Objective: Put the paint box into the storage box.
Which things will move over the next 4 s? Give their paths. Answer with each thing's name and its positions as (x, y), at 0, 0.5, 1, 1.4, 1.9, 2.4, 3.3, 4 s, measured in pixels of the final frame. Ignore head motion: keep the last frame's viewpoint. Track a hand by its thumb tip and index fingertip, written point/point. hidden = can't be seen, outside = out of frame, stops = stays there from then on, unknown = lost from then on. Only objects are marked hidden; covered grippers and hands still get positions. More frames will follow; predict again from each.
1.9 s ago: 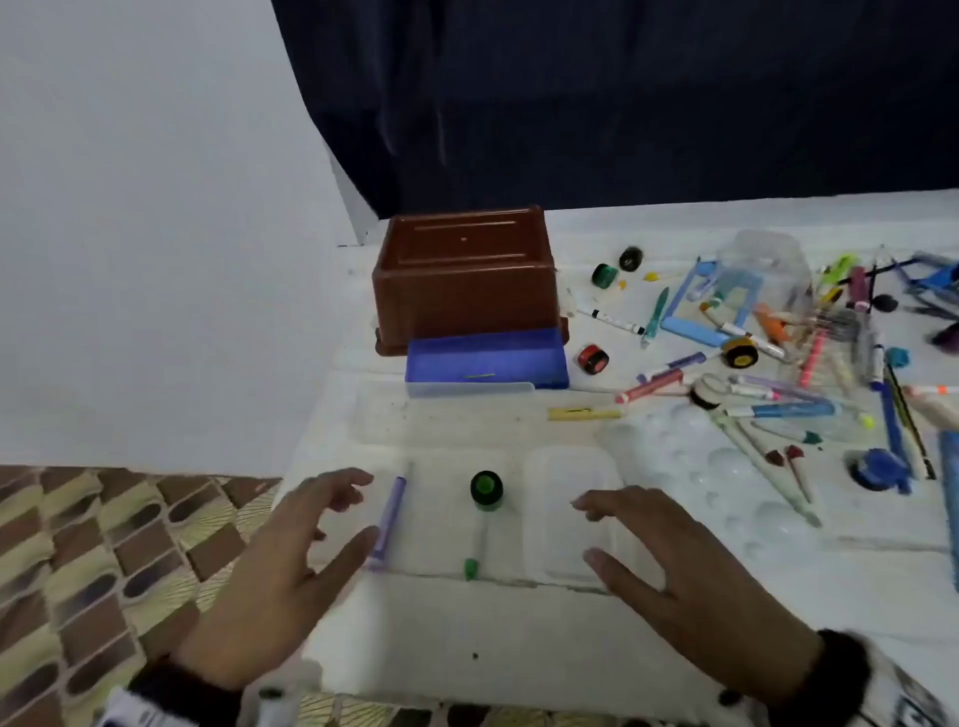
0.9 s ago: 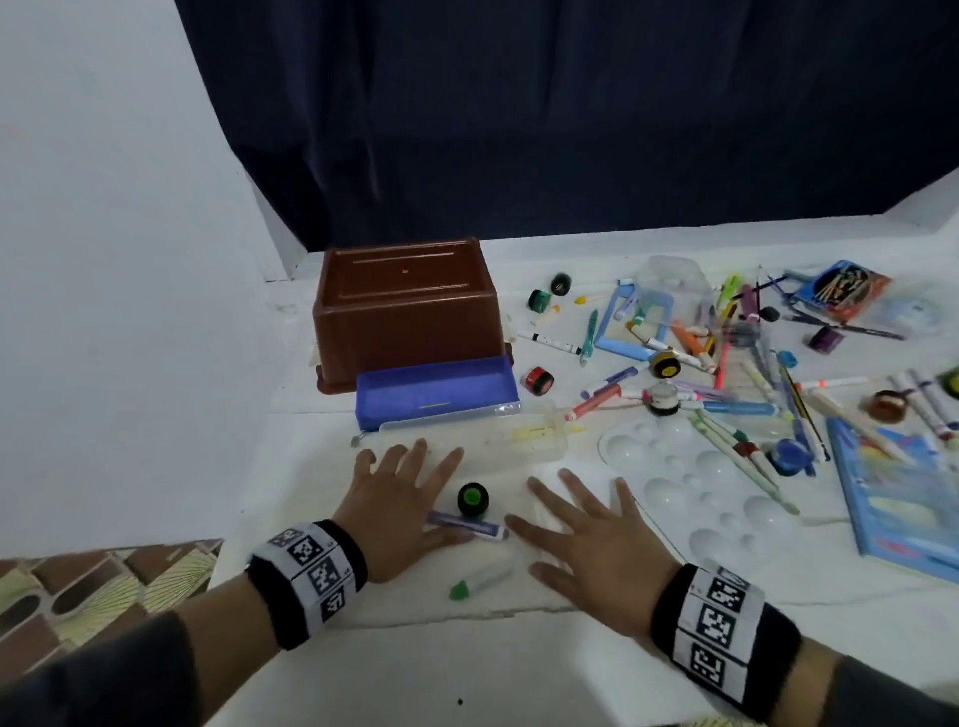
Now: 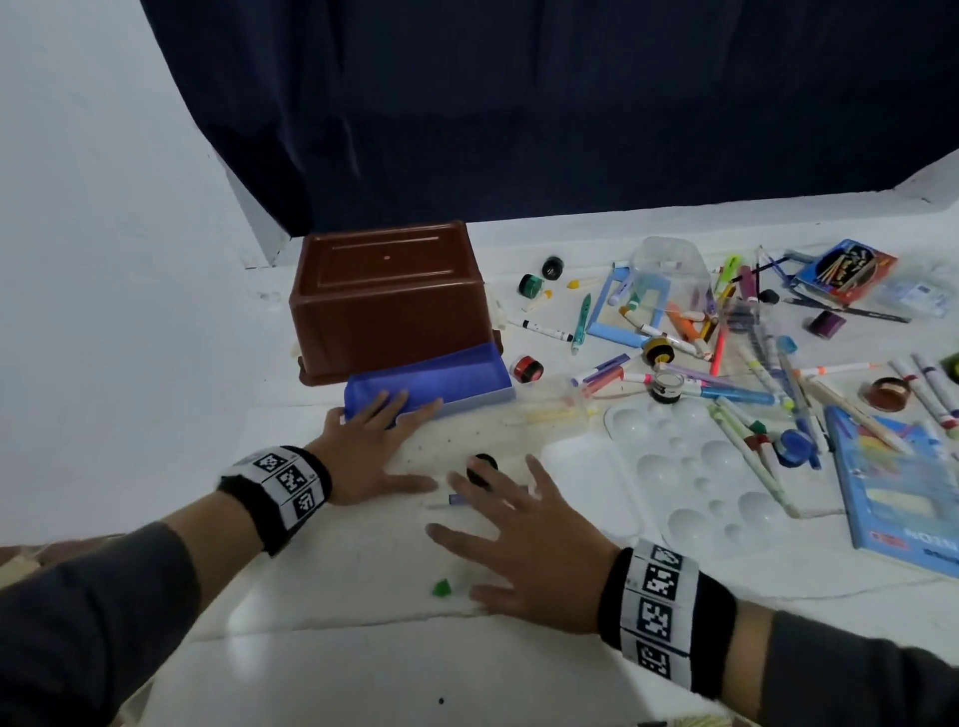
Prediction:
blue plastic case: (429, 384) (433, 446) (445, 453) (465, 430) (511, 384) (534, 340) stops
clear plastic paint box: (502, 424) (509, 456) (520, 466) (536, 431) (578, 380) (599, 331) stops
purple marker: (457, 499) (498, 549) (540, 552) (594, 548) (610, 554) (620, 478) (595, 470) (595, 470)
light green paint jar: (481, 469) (540, 499) (565, 510) (565, 510) (585, 477) (596, 419) hidden hidden
white marker with green cap: (454, 585) (513, 590) (631, 477) (636, 464) (643, 447) (661, 404) hidden hidden
small white plastic lid: (587, 480) (595, 484) (620, 524) (614, 502) (652, 514) (665, 454) hidden hidden
yellow marker: (548, 415) (548, 415) (548, 415) (572, 431) (593, 413) (619, 381) hidden hidden
left hand: (438, 483)/(436, 397) (458, 551)/(462, 457) (476, 596)/(498, 485) (536, 535)/(527, 449) (575, 483)/(562, 408) (585, 419)/(581, 362) (436, 323)/(436, 300) (301, 286)/(278, 256)
right hand: (476, 595)/(444, 529) (555, 572)/(534, 566) (652, 500)/(652, 492) (603, 528)/(623, 451) (595, 545)/(604, 455) (604, 455)/(627, 408) (557, 321)/(556, 315) (450, 272)/(462, 256)

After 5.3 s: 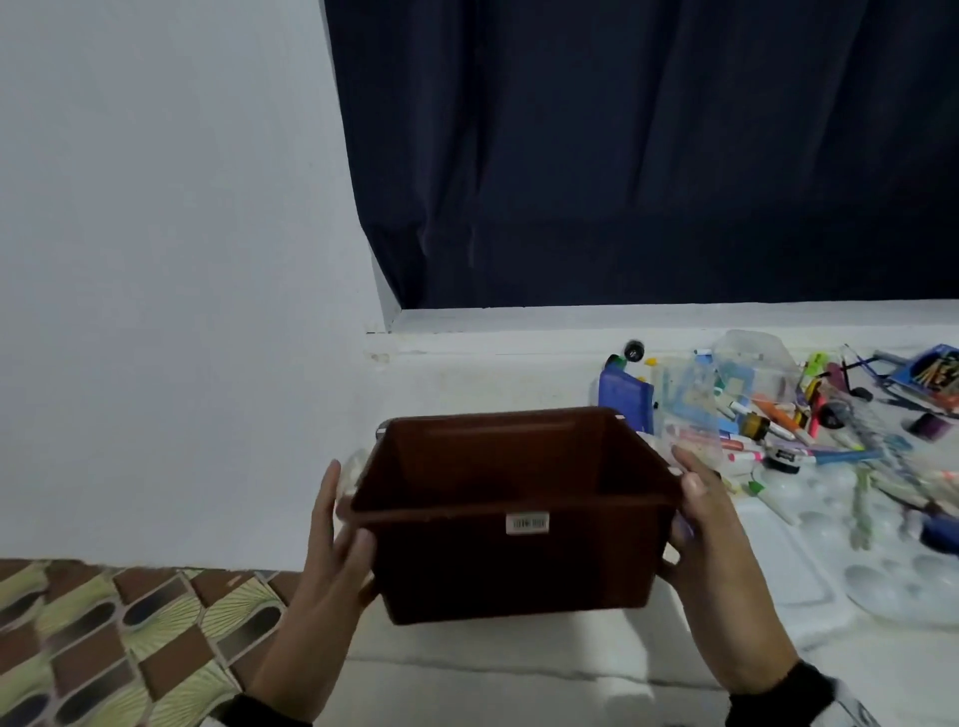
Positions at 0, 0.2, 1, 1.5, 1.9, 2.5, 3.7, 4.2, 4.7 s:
brown storage box: (512, 513) (514, 548) (542, 540) stops
gray storage box lid: outside outside outside outside outside outside outside outside (866, 439)
left hand: (383, 513)/(360, 458) (363, 573)/(371, 509) (446, 593)/(427, 521) (925, 634)/(941, 611) outside outside outside outside (851, 501)/(860, 432)
right hand: (687, 477)/(675, 441) (679, 555)/(675, 521) (799, 578)/(794, 507) outside outside outside outside outside outside

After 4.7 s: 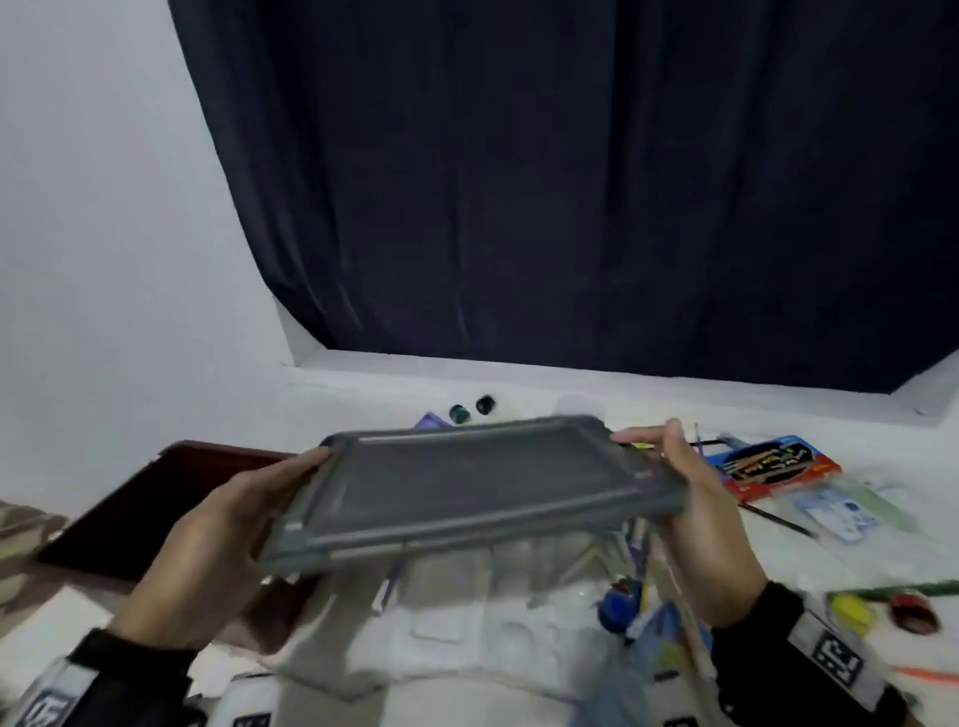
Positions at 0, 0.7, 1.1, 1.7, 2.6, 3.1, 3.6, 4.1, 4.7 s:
gray storage box lid: (472, 487) (267, 346) (245, 387) (256, 430) (277, 439) stops
clear plastic paint box: (473, 463) (473, 463) (473, 463) (473, 463) (473, 463) (473, 463) (484, 450) (486, 455) (517, 428)
clear plastic paint box lid: outside outside outside outside outside outside outside (656, 651) (633, 615)
left hand: (311, 511)/(331, 459) (71, 303)/(141, 295) (94, 316)/(144, 334) (142, 395)/(183, 414) (107, 415)/(157, 366) (287, 521)/(337, 464) (480, 475)/(471, 444) (473, 491)/(475, 453) (495, 477)/(483, 403)
right hand: (668, 426)/(612, 441) (384, 361)/(367, 337) (326, 410)/(326, 409) (282, 412)/(311, 442) (271, 458)/(298, 427) (546, 598)/(541, 565) outside/(612, 637) (572, 604)/(585, 528) (671, 556)/(685, 513)

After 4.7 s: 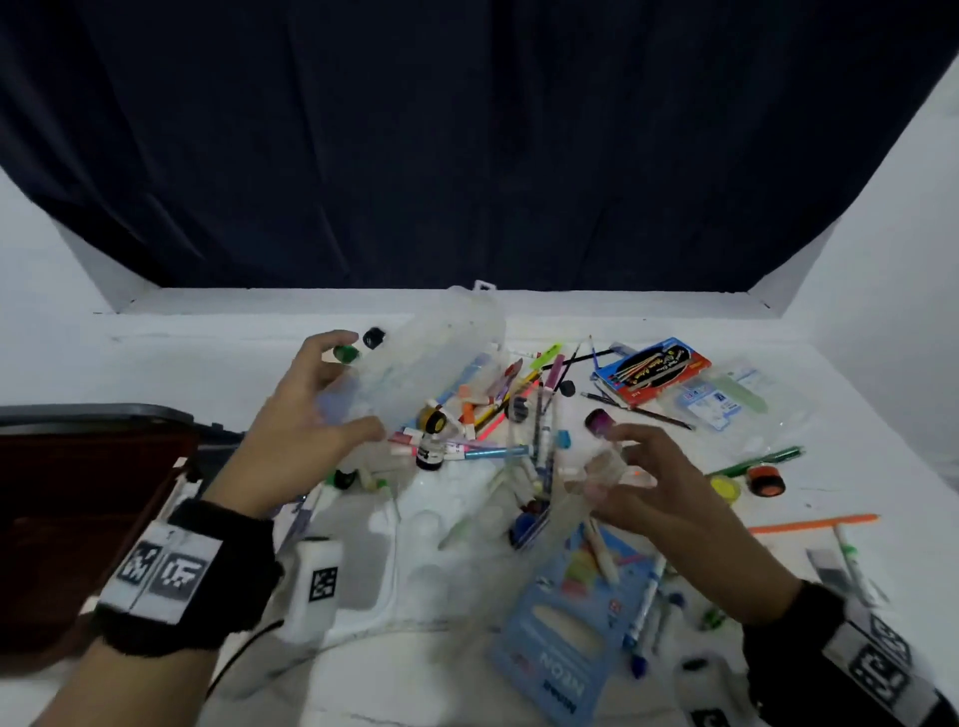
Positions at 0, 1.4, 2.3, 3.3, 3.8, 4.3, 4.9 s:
clear plastic paint box: (412, 367) outside (453, 641) (430, 640) (434, 648) (396, 644) (396, 644)
clear plastic paint box lid: (547, 540) outside (453, 646) (429, 642) (433, 648) hidden hidden
left hand: (389, 431)/(365, 345) outside/(385, 688) (384, 703)/(426, 572) (335, 716)/(357, 584) (350, 715)/(378, 560) (496, 539)/(512, 481) (750, 457)/(738, 435)
right hand: (588, 492)/(596, 440) outside/(466, 672) (519, 687)/(501, 582) (517, 682)/(498, 560) (519, 692)/(498, 560) (590, 563)/(605, 488) (794, 475)/(793, 434)

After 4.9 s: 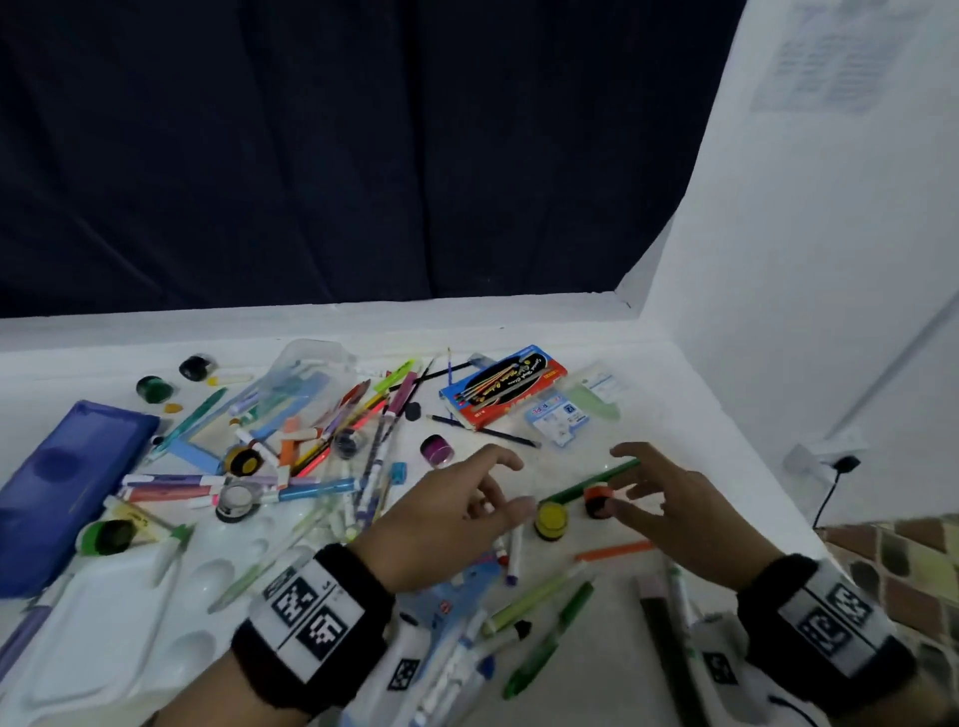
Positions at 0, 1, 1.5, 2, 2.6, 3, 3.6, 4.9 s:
yellow paint jar: (550, 520) (510, 481) (67, 679) outside outside outside outside outside
orange paint jar: (598, 501) (586, 464) (422, 563) outside outside outside outside outside
left hand: (534, 498)/(531, 469) (532, 488)/(516, 471) outside/(108, 628) outside outside outside outside (244, 517)/(268, 480)
right hand: (604, 503)/(605, 457) (581, 490)/(577, 441) (409, 594)/(413, 560) outside outside outside outside (296, 600)/(323, 572)

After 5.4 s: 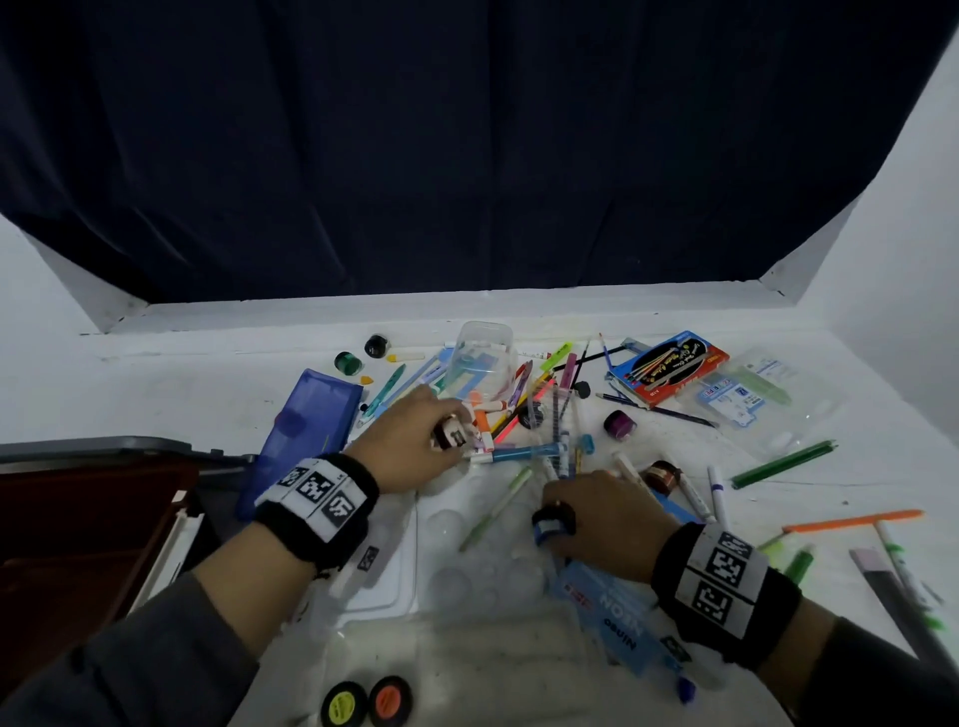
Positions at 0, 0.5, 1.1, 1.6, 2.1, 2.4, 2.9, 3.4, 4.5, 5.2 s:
white paint jar: (451, 433) (360, 516) (324, 649) (346, 641) (352, 649) (352, 647) (353, 646) (354, 643) (354, 652) (354, 652)
blue paint jar: (553, 523) (530, 533) (405, 635) (397, 641) (401, 641) (399, 640) (397, 642) (396, 640) (397, 649) (397, 649)
left hand: (469, 449)/(471, 423) (362, 545)/(370, 495) (340, 685)/(341, 631) (353, 681)/(359, 625) (363, 692)/(370, 623) (354, 664)/(366, 632) (362, 659)/(363, 625) (356, 658)/(375, 604) (373, 481)/(367, 454) (367, 468)/(365, 458)
right hand: (539, 537)/(551, 522) (509, 545)/(517, 506) (378, 662)/(374, 615) (382, 667)/(382, 658) (384, 652)/(391, 648) (392, 650)/(385, 636) (377, 658)/(376, 626) (375, 659)/(376, 624) (435, 419)/(433, 404) (447, 419)/(447, 416)

